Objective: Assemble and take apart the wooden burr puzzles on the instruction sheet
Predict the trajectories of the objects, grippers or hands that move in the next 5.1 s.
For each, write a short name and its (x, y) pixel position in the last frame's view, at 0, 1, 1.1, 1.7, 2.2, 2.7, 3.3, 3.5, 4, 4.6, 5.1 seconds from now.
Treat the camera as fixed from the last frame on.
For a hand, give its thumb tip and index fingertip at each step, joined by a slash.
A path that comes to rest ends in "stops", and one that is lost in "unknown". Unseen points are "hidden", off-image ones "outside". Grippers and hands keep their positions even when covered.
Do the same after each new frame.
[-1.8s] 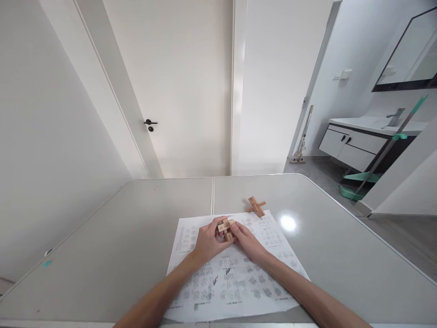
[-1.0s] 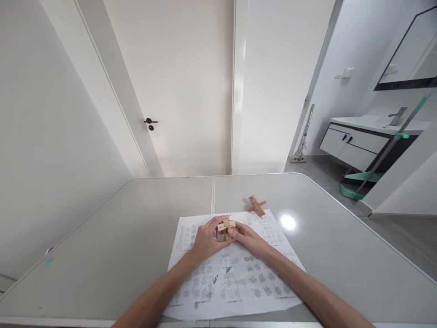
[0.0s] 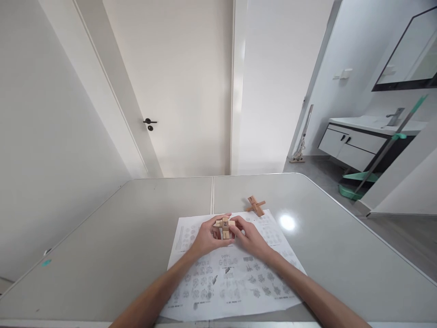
small light wooden burr puzzle: (225, 228) (244, 204) stops
left hand: (235, 241)/(231, 218) (227, 223)/(225, 217) (228, 224)/(228, 222) (229, 226)/(231, 231) stops
right hand: (231, 225)/(228, 228) (235, 218)/(233, 222) (233, 223)/(233, 228) (232, 225)/(233, 230) (232, 226)/(232, 230) (232, 226)/(232, 230) (232, 227)/(232, 230) (232, 226)/(232, 230) (232, 226)/(233, 231) (232, 227)/(232, 231) (239, 214)/(234, 224)

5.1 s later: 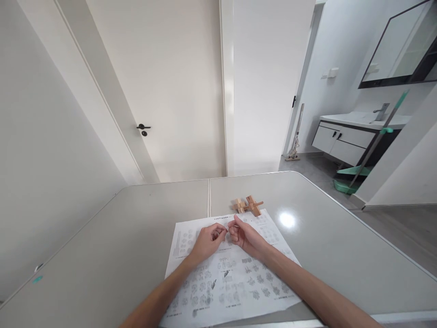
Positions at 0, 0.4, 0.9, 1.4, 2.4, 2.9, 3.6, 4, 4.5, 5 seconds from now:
brown wooden cross puzzle slat with slot: (253, 206) (251, 204) (240, 202) (219, 225) (224, 232) (224, 229) (223, 228) (224, 230) (227, 225) (227, 226)
left hand: (227, 230)/(228, 236) (227, 231)/(227, 236) (223, 226)/(223, 231) (224, 237)/(221, 216) (231, 247)/(223, 222) (231, 246)/(224, 219) (229, 245)/(222, 219) (230, 245)/(223, 218) (223, 230)/(224, 218) (223, 231)/(224, 220)
right hand: (235, 216)/(231, 226) (253, 202)/(248, 209) (238, 212)/(236, 221) (223, 236)/(224, 241) (230, 224)/(231, 229) stops

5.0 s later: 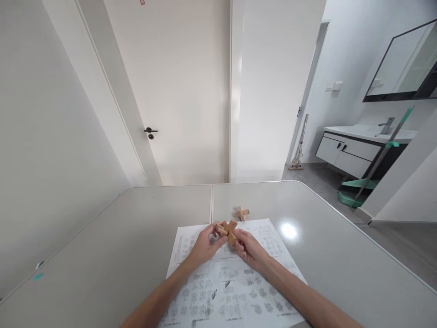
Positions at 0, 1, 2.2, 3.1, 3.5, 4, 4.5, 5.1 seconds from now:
brown wooden cross puzzle slat with slot: (231, 232) (225, 232) (229, 226) (232, 221) (231, 222) (229, 223) (224, 230) (223, 231)
brown notched wooden slat: hidden hidden hidden (214, 216) (208, 224) (202, 226) (191, 228) (191, 228)
brown notched wooden slat: hidden hidden hidden (228, 215) (226, 217) (224, 219) (217, 225) (218, 228)
left hand: (226, 237)/(227, 227) (226, 245)/(224, 223) (224, 232)/(223, 229) (208, 216)/(210, 219) (207, 222)/(207, 221) (202, 223)/(200, 226) (208, 217)/(213, 221) (215, 223)/(218, 225)
right hand: (234, 228)/(235, 235) (233, 231)/(235, 236) (234, 228)/(237, 235) (239, 224)/(240, 229) (238, 224)/(239, 231) (237, 224)/(238, 231) (233, 228)/(234, 236) (232, 229)/(226, 230)

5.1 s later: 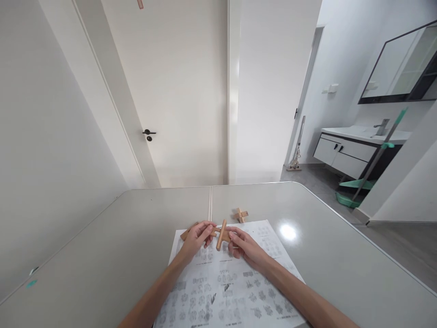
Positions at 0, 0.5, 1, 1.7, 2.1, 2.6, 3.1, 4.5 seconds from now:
brown wooden cross puzzle slat with slot: (222, 234) (224, 236) (228, 233) (228, 233) (228, 232) (228, 233) (230, 231) (232, 239)
left hand: (213, 226)/(216, 228) (214, 227)/(218, 229) (214, 226)/(218, 228) (214, 226)/(218, 228) (214, 226)/(218, 229) (213, 226)/(217, 228) (215, 227)/(218, 232) (217, 233)/(211, 242)
right hand: (231, 232)/(225, 233) (231, 234)/(226, 230) (232, 232)/(227, 230) (232, 232)/(227, 231) (233, 233)/(228, 230) (232, 233)/(229, 230) (232, 231)/(229, 231) (231, 237)/(231, 226)

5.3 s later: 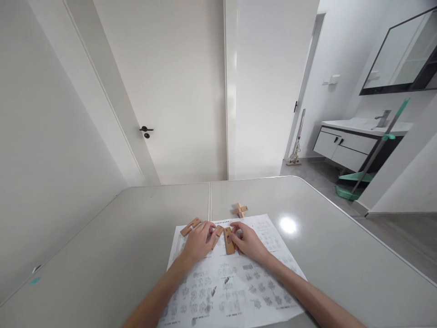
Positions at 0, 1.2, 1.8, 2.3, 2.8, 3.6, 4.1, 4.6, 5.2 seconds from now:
small light wooden burr puzzle: (241, 210) (241, 210) (241, 210) (241, 210) (241, 210) (241, 210) (239, 210) (222, 226) (221, 230)
brown wooden cross puzzle slat with slot: (229, 241) (220, 248) (217, 240) (213, 235) (206, 231) (197, 232) (191, 232) stops
brown notched wooden slat: (190, 227) (190, 227) (190, 227) (190, 227) (185, 229) (178, 230) stops
brown notched wooden slat: (216, 235) (214, 232) (216, 233) (210, 230) (200, 229) (184, 229) stops
left hand: (218, 231)/(217, 230) (213, 230)/(218, 225) (224, 246)/(225, 230) (216, 234)/(218, 227) (211, 229)/(213, 222) (209, 229)/(212, 221) (213, 233)/(220, 227) (216, 226)/(220, 221) (225, 240)/(224, 221)
right hand: (229, 233)/(230, 229) (228, 254)/(222, 245) (231, 243)/(228, 238) (230, 243)/(226, 234) (230, 242)/(226, 234) (233, 232)/(232, 219) (232, 222)/(236, 207) (226, 234)/(231, 236) (228, 235)/(223, 243)

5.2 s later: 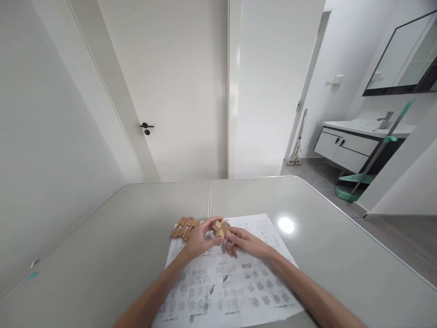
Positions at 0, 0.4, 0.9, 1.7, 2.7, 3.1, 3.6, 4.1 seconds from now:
small light wooden burr puzzle: (221, 229) (222, 234) (221, 231) (223, 230) (222, 240) (221, 238) (221, 234) (222, 239)
left hand: (224, 239)/(223, 220) (227, 248)/(227, 224) (223, 240)/(223, 221) (226, 244)/(225, 220) (228, 252)/(230, 233) (226, 250)/(227, 233) (224, 244)/(227, 225) (219, 250)/(233, 234)
right hand: (227, 234)/(223, 241) (229, 240)/(227, 246) (227, 236)/(227, 246) (225, 239)/(226, 242) (230, 247)/(229, 253) (226, 246)/(229, 252) (225, 242)/(223, 240) (229, 244)/(226, 256)

